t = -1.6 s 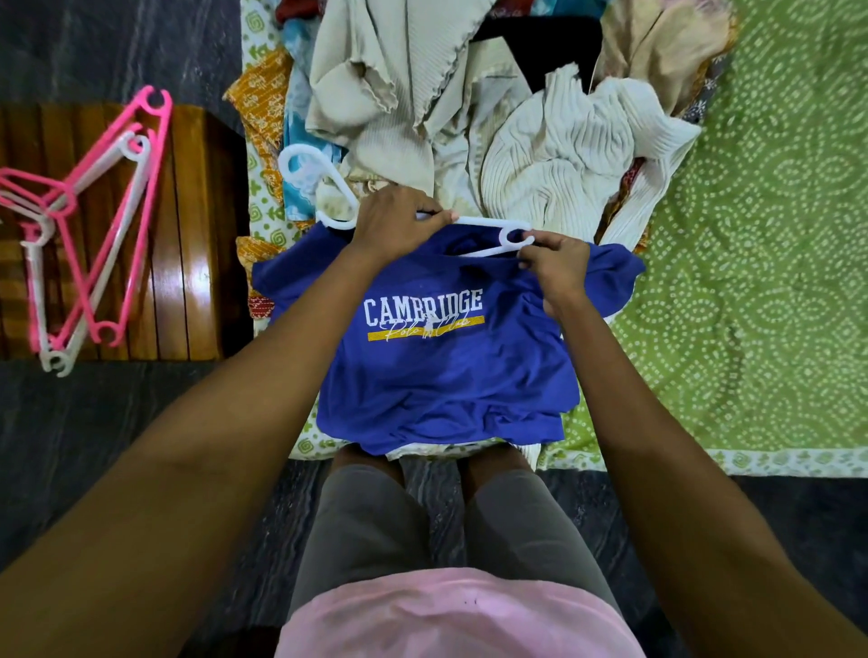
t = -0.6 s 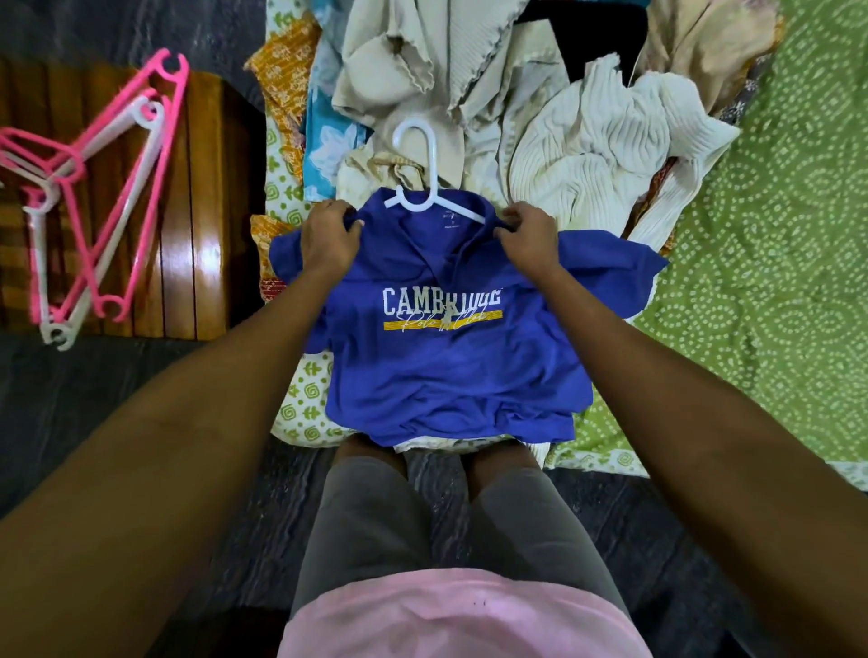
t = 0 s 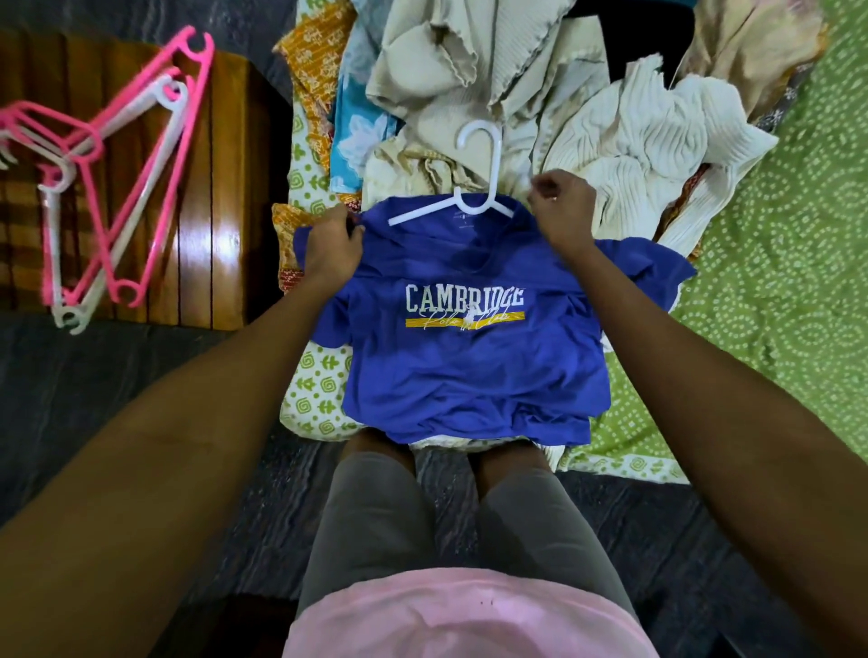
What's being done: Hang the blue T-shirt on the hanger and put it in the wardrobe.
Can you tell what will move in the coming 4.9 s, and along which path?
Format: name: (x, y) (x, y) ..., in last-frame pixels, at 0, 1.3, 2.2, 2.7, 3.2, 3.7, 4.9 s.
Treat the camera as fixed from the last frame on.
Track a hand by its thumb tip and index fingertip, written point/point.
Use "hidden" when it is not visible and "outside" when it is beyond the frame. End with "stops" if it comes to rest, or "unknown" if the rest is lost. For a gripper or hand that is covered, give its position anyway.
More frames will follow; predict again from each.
blue Cambridge T-shirt: (472, 326) (596, 537) hidden hidden hidden hidden outside
left hand: (353, 224)/(345, 226) (429, 125)/(424, 90) unknown

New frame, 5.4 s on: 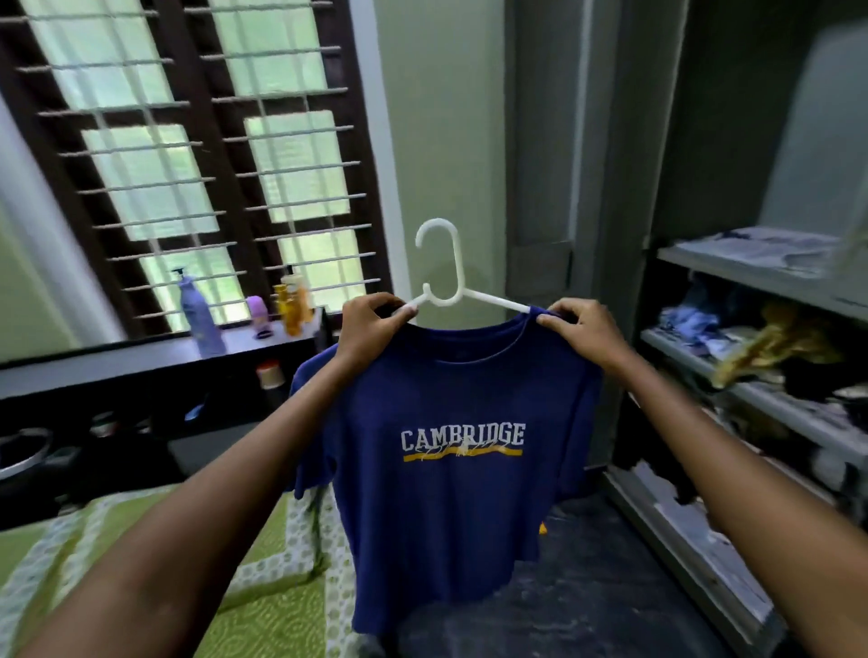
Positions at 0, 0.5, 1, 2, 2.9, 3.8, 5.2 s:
blue Cambridge T-shirt: (454, 461) (575, 354) (636, 323) (792, 312) outside outside outside
white plastic hanger: (454, 303) (586, 245) (705, 214) outside outside outside outside
left hand: (408, 309)/(401, 315) (549, 243)/(547, 245) (647, 206)/(649, 209) (860, 151)/outside outside outside outside
right hand: (536, 321)/(538, 326) (657, 259)/(661, 265) (756, 234)/(758, 238) outside outside outside outside

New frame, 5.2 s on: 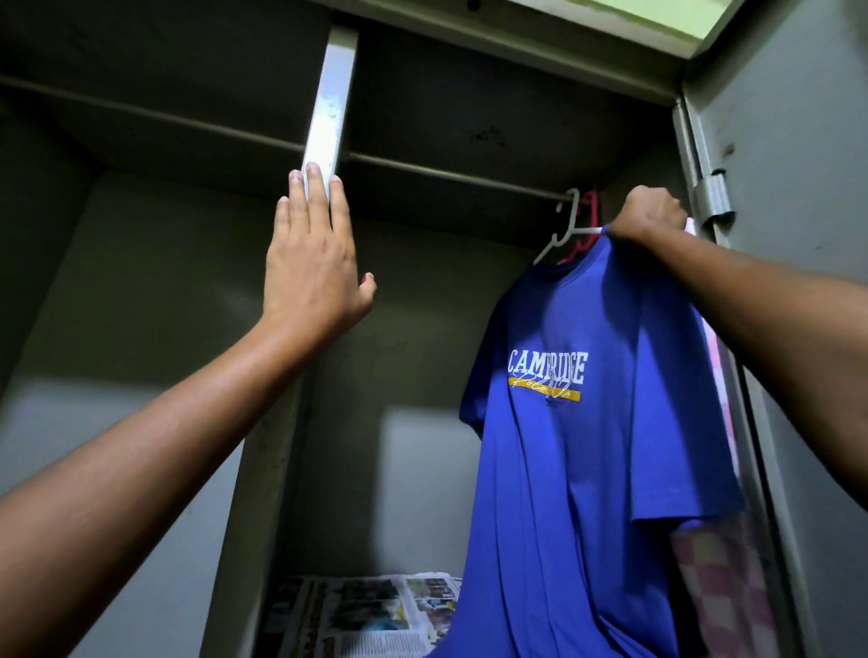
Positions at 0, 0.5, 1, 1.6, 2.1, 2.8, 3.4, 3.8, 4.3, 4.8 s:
blue Cambridge T-shirt: (583, 441) (593, 475) (608, 483) (617, 480) (611, 468) (605, 446) (606, 446) (611, 440) (638, 500) (638, 500)
left hand: (369, 265)/(329, 168) (355, 273)/(333, 182) (474, 489)/(448, 478) (513, 537)/(515, 539) (479, 550)/(471, 553) (495, 588)/(483, 594) (491, 582)/(466, 591) (515, 573)/(475, 568) outside unknown
right hand: (615, 229)/(633, 220) (603, 388)/(640, 385) (595, 565)/(631, 567) (630, 588)/(654, 579) (632, 599)/(664, 593) (658, 605)/(675, 579) (584, 640)/(629, 631) (543, 578)/(553, 558) outside unknown

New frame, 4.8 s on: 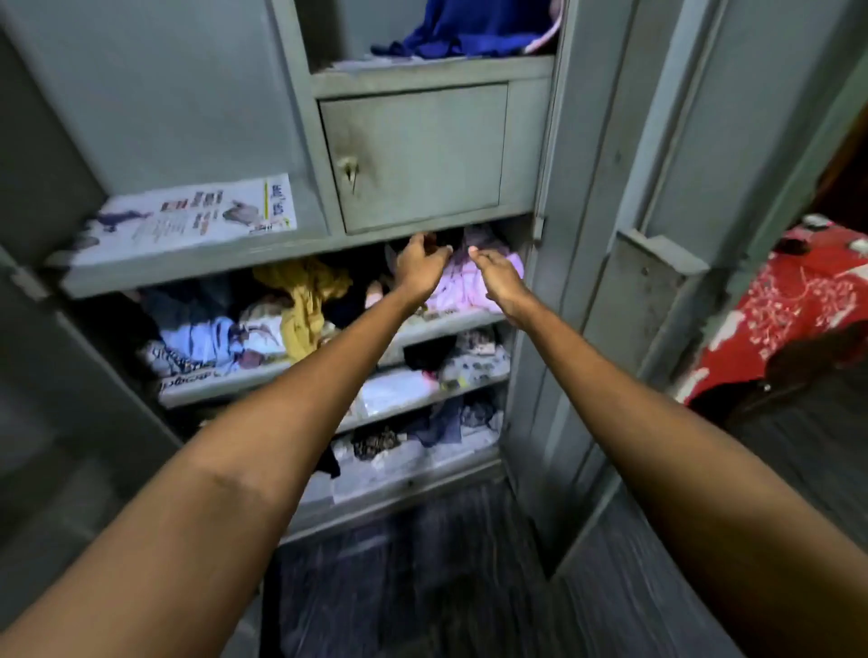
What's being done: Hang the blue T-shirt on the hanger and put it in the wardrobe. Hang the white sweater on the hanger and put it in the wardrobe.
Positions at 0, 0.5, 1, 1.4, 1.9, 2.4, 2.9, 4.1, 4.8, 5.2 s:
left hand: (446, 244)/(436, 238) (537, 553)/(520, 563) (716, 580)/(683, 584) outside outside outside outside outside outside outside
right hand: (469, 248)/(464, 262) (578, 530)/(565, 538) (799, 591)/(806, 621) outside outside outside outside outside outside outside

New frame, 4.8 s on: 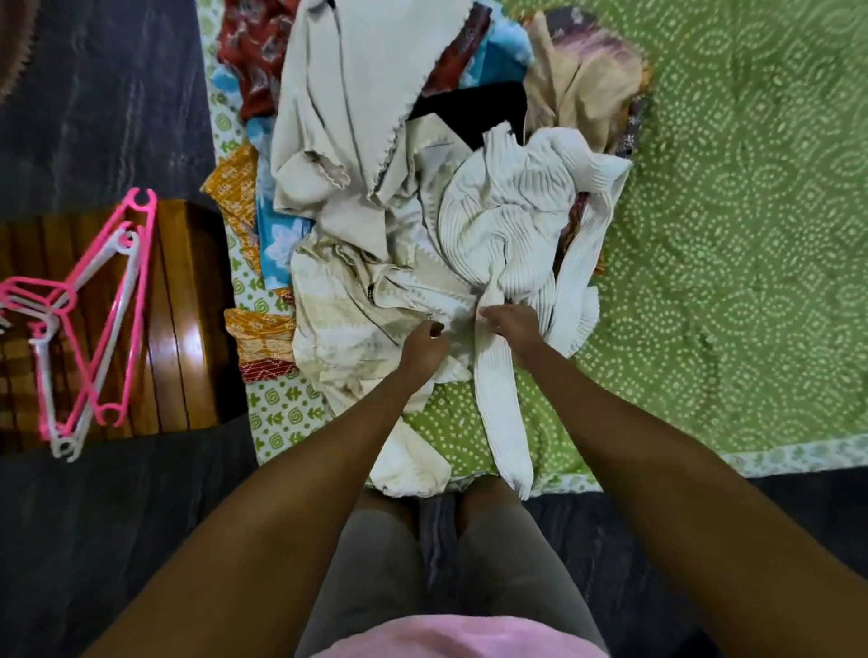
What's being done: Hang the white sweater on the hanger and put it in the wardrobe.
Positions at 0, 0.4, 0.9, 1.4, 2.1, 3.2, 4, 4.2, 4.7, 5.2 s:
white ribbed sweater: (522, 231) (520, 251) (494, 256) (504, 285) (528, 403) outside outside (384, 603) (390, 383) (382, 357)
left hand: (447, 333)/(440, 332) (467, 291)/(460, 299) (415, 290)/(407, 282) (421, 319)/(425, 326) (508, 407)/(486, 364) outside outside/(197, 638) (230, 587)/(236, 595) (272, 317)/(245, 305) (223, 365)/(200, 352)
right hand: (479, 313)/(480, 315) (441, 429)/(460, 439) (513, 192)/(498, 173) (567, 261)/(564, 246) (542, 330)/(524, 309) outside (509, 599)/(515, 577) (520, 530)/(520, 518) (445, 284)/(453, 263) (310, 327)/(321, 307)

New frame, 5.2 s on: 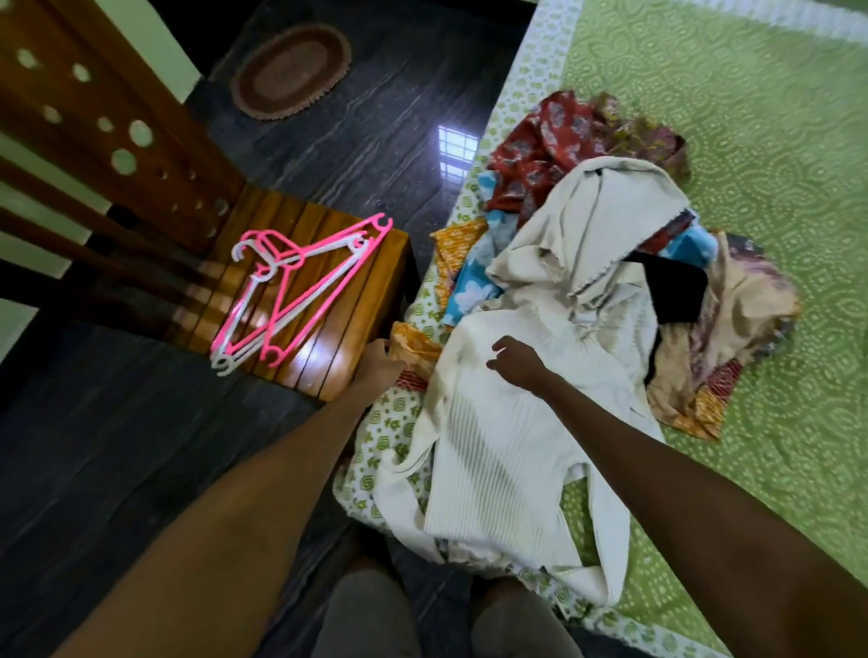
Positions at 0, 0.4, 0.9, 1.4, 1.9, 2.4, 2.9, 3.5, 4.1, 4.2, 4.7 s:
pink plastic hanger: (315, 278) (315, 278) (316, 276) (344, 265) (510, 366) (560, 411) (625, 400) (635, 389) (579, 372) (579, 374) (564, 360)
left hand: (414, 362)/(392, 344) (295, 331)/(280, 318) (276, 296)/(276, 285) (287, 282)/(290, 273) (460, 360)/(459, 355) (537, 381)/(532, 381) (544, 318)/(533, 321) (517, 333)/(525, 319) (564, 362)/(574, 337) (568, 363)/(569, 335) (531, 345)/(528, 343)
right hand: (491, 365)/(500, 355) (346, 323)/(352, 318) (307, 310)/(317, 310) (331, 316)/(327, 312) (585, 385)/(590, 382) (572, 404)/(587, 390) (651, 397)/(657, 394) (673, 384)/(672, 384) (585, 353)/(586, 364) (585, 355)/(588, 366) (562, 345)/(561, 346)

